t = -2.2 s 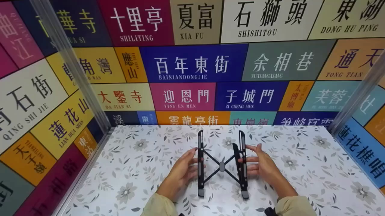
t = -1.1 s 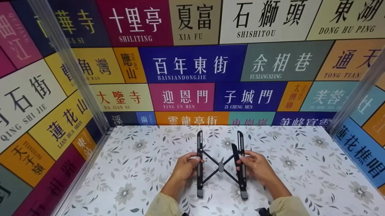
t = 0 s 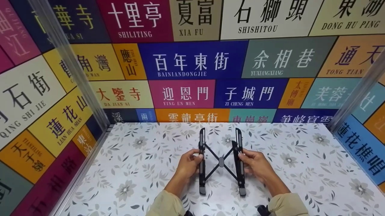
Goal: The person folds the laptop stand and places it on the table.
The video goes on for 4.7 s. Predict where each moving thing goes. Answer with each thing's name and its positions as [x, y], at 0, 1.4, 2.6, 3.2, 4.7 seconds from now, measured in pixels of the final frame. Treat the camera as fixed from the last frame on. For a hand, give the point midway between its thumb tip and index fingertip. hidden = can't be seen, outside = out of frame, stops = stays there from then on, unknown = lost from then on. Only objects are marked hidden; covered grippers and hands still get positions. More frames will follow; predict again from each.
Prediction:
left hand: [207, 151] [218, 151] [220, 151] [219, 151] [227, 165]
right hand: [241, 148] [231, 149] [224, 149] [224, 149] [218, 128]

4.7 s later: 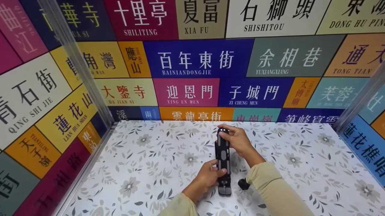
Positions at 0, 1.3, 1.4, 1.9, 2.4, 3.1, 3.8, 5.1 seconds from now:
left hand: [231, 164] [221, 169] [220, 169] [215, 167] [214, 164] [204, 176] [203, 180] [199, 161]
right hand: [222, 126] [230, 132] [231, 132] [233, 133] [235, 131] [233, 155] [232, 158] [237, 168]

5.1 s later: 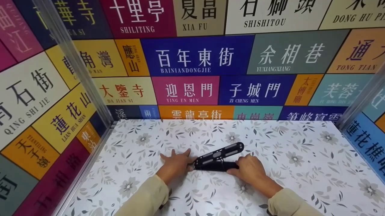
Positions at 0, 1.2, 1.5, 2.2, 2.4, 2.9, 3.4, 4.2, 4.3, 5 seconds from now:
black folding laptop stand: [217, 159] [218, 162] [218, 163] [218, 163] [219, 163] [219, 163] [221, 168] [224, 169] stops
left hand: [199, 160] [199, 154] [200, 151] [217, 153] [218, 155] [218, 155] [218, 157] [223, 159] stops
right hand: [237, 167] [240, 179] [239, 175] [238, 167] [238, 170] [238, 172] [234, 180] [233, 183] [233, 184] [230, 185]

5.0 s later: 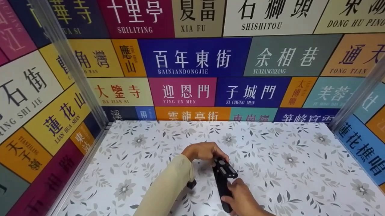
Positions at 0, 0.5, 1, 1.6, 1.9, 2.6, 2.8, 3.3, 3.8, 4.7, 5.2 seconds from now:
black folding laptop stand: [223, 172] [222, 171] [222, 171] [222, 169] [222, 169] [222, 177] [221, 177] [222, 178] [221, 178] [222, 166] [223, 159]
left hand: [222, 160] [214, 151] [222, 172] [222, 170] [221, 165] [219, 167] [220, 170] [227, 182] unknown
right hand: [227, 187] [237, 168] [229, 173] [228, 169] [230, 168] [227, 169] [227, 171] [228, 179] [230, 192] [227, 178] [227, 170]

